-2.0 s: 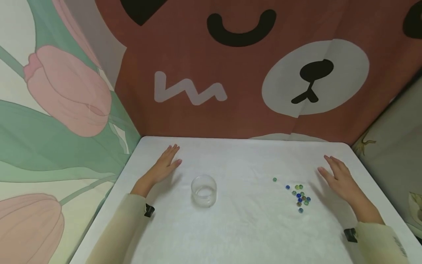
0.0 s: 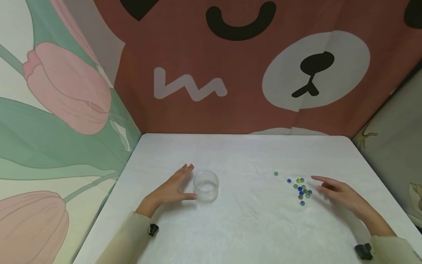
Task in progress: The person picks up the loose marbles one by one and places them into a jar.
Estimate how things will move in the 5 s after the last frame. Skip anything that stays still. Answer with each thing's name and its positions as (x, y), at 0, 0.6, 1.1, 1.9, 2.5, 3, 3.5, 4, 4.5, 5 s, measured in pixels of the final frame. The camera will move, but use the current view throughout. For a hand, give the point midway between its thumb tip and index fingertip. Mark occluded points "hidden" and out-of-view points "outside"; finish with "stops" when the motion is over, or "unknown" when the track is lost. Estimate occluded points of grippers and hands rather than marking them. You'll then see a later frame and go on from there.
light blue glass marble: (310, 192) (310, 192) (310, 192) (310, 192) (310, 193) (310, 190) (308, 187) (300, 184) (287, 181) (277, 179)
right hand: (316, 182) (311, 190) (310, 191) (312, 192) (311, 193) (313, 190) (310, 187) (301, 185) (288, 182) (279, 181)

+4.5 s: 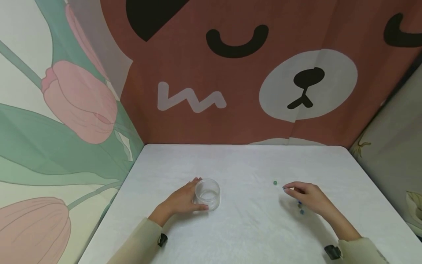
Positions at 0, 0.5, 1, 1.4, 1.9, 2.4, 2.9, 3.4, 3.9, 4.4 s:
light blue glass marble: (285, 188) (275, 185) (263, 185) (256, 185) (246, 186) (234, 184) (223, 183) (213, 185) (212, 187) (212, 196)
right hand: (286, 189) (276, 188) (264, 188) (257, 188) (246, 189) (235, 186) (223, 185) (214, 188) stops

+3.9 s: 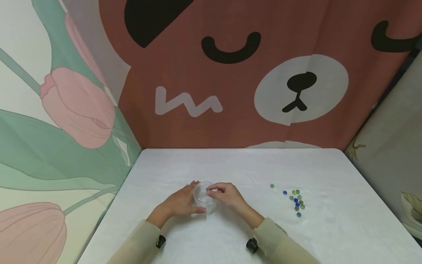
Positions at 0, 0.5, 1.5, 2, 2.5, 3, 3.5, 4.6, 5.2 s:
light blue glass marble: (208, 191) (209, 199) stops
right hand: (209, 192) (209, 191) (218, 193) (232, 192) (261, 190) (292, 184) (301, 185) (299, 193) (299, 193)

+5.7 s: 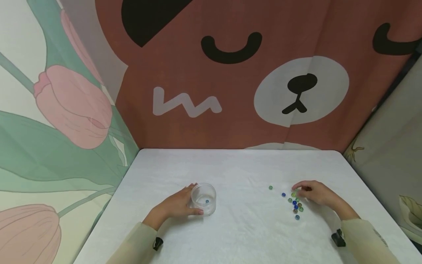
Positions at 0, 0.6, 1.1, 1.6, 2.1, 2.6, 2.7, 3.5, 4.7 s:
green glass marble: (295, 191) (291, 187) (283, 187) (277, 188) (266, 191) (247, 190) (243, 189) (225, 188) (206, 193)
right hand: (297, 193) (291, 189) (284, 188) (278, 189) (266, 191) (248, 191) (244, 191) (225, 190) (206, 195)

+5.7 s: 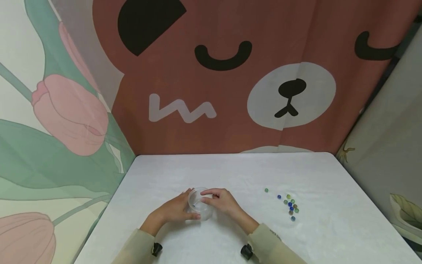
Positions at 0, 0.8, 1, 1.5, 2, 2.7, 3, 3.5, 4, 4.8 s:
right hand: (203, 197) (209, 194) (214, 194) (235, 189) (256, 187) (266, 188) (266, 190) (267, 192) (268, 192) (267, 187)

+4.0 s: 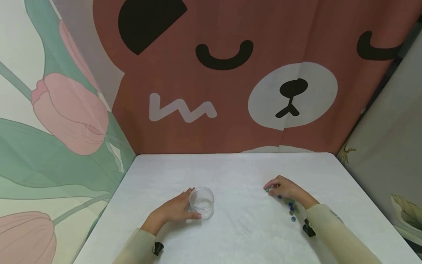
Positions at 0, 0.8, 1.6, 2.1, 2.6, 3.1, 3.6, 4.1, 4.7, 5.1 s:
green glass marble: (267, 190) (266, 186) (257, 184) (246, 188) (226, 191) (209, 194) (205, 197) (202, 200) (197, 203) (197, 203)
right hand: (268, 192) (268, 188) (258, 184) (247, 189) (227, 192) (210, 195) (206, 198) (206, 196) (208, 194) (218, 193)

